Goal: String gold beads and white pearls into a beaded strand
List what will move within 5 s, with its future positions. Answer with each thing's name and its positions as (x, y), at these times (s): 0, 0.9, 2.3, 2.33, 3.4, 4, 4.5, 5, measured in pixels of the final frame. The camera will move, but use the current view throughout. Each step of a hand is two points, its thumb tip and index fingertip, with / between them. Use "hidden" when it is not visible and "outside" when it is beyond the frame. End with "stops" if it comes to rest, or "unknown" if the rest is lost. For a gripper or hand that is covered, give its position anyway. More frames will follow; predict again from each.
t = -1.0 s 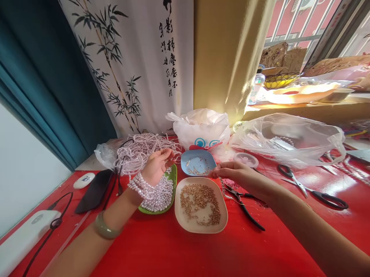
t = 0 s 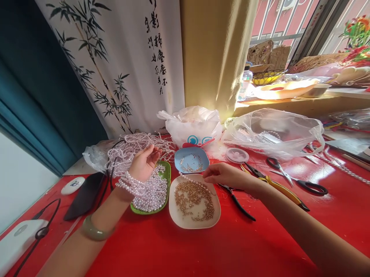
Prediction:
short pearl and gold bead strand: (194, 181) (192, 179) (204, 192) (205, 192) (214, 191) (215, 189) (216, 188) hidden
left hand: (153, 147)/(154, 146) (145, 146)/(146, 141) (190, 172)/(185, 169) (190, 172)/(185, 170) (167, 174)/(169, 173) (159, 194)/(162, 192) (163, 192)/(164, 190) (183, 178)/(182, 173)
right hand: (206, 179)/(205, 181) (220, 182)/(214, 182) (194, 181)/(188, 177) (194, 180)/(189, 179) (192, 183)/(193, 187) (197, 173)/(197, 178) (197, 176)/(197, 180) (191, 185)/(192, 192)

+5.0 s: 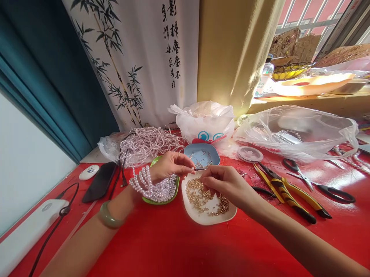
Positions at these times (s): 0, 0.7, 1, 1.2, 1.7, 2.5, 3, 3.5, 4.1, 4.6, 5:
short pearl and gold bead strand: hidden hidden hidden hidden hidden hidden (212, 191) (202, 166) stops
long pearl strand: hidden hidden hidden hidden hidden hidden hidden hidden hidden (143, 89) (135, 70)
tangled bunch of pearl strands: (149, 144) (149, 144) (149, 144) (149, 144) (149, 144) (149, 144) (149, 144) (153, 141) (150, 142) (144, 134) (135, 132)
left hand: (194, 172)/(194, 168) (198, 175)/(196, 170) (197, 176)/(196, 171) (196, 174)/(197, 172) (199, 179)/(201, 178) (190, 177)/(192, 181) (172, 175)/(176, 173) (141, 151)/(147, 140) (128, 155)/(136, 158) (130, 143)/(137, 147) (145, 113)/(142, 106)
right hand: (203, 181)/(204, 187) (204, 182)/(206, 189) (204, 183)/(207, 190) (206, 182)/(207, 190) (203, 183)/(206, 191) (214, 193)/(213, 197) (214, 182)/(214, 188) (164, 130)/(165, 128) (158, 129)/(160, 128) (147, 79)/(146, 84) (130, 46)/(125, 50)

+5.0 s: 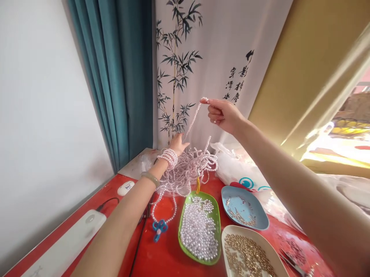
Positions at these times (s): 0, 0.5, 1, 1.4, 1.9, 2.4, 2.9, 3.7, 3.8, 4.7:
long pearl strand: (197, 112) (213, 128) (238, 94) (218, 150) (247, 123) (267, 138) (269, 135) (271, 141) (277, 140) (275, 133)
tangled bunch of pearl strands: (186, 169) (188, 172) (191, 175) (191, 172) (189, 165) (190, 171) (190, 168) (197, 172) (196, 171) hidden
right hand: (209, 102)/(202, 103) (241, 128)/(231, 129) (196, 138)/(197, 135) (211, 119)/(205, 125) (240, 105)/(231, 109) (249, 116)/(239, 118) (262, 105)/(253, 106) (249, 112)/(238, 117) (261, 113)/(250, 115) (263, 103)/(258, 97)

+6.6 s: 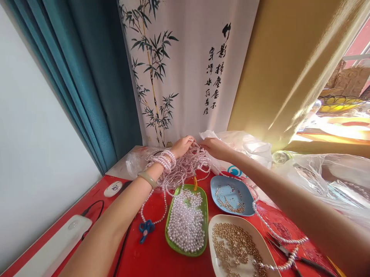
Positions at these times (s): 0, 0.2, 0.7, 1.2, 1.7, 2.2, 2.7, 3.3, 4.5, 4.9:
long pearl strand: (257, 209) (257, 208) (256, 209) (254, 207) (254, 205) stops
tangled bunch of pearl strands: (184, 165) (183, 164) (175, 163) (175, 163) (176, 162) (176, 163) stops
left hand: (192, 141)/(195, 144) (188, 144)/(189, 148) (203, 168)/(203, 158) (184, 166)/(188, 164) (184, 166)/(185, 167) (176, 167)/(182, 170) (176, 168)/(182, 171) (181, 170)/(186, 173) (182, 169)/(181, 172) (181, 170)/(181, 173)
right hand: (204, 146)/(200, 150) (207, 144)/(203, 148) (203, 147)/(204, 149) (203, 154)/(200, 156) (201, 158)/(195, 163) (194, 159)/(192, 161) (194, 158)/(201, 158) (188, 156)/(197, 155) (191, 162)/(198, 160) (193, 164)/(193, 166)

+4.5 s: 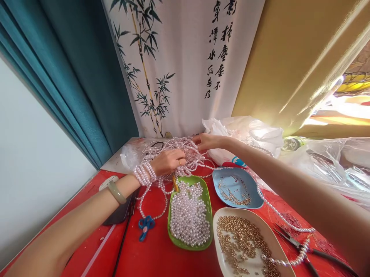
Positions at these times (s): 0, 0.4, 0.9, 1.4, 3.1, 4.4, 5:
left hand: (182, 161)/(181, 165) (182, 162)/(181, 165) (181, 160)/(180, 163) (179, 161)/(191, 143) (180, 155)/(189, 155) unknown
right hand: (192, 152)/(200, 150) (195, 155)/(195, 157) (197, 153)/(194, 154) (198, 144)/(192, 145) (198, 151)/(203, 158) (198, 149)/(195, 148) (208, 149)/(215, 152)

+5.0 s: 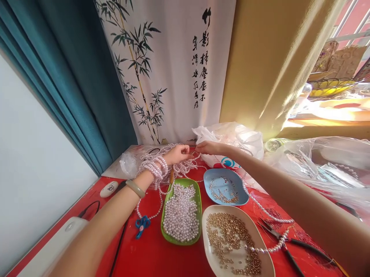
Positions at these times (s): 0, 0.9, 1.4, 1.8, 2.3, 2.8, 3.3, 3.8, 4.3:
long pearl strand: (249, 194) (233, 136) (238, 155) (251, 160) (244, 160) (233, 165) (230, 162) (229, 159) (230, 157)
yellow and black pliers: hidden (349, 255) (349, 255) (349, 255) (339, 248) (337, 224) (211, 170) (207, 163) (208, 161)
left hand: (193, 157)/(186, 156) (182, 153)/(180, 155) (179, 155)/(177, 155) (183, 156)/(180, 155) (184, 156)/(183, 156) (188, 153)/(187, 153) (191, 147)/(192, 147) (188, 142)/(189, 141) (188, 143)/(187, 141)
right hand: (197, 152)/(202, 154) (287, 125)/(285, 126) (316, 146)/(312, 143) unknown

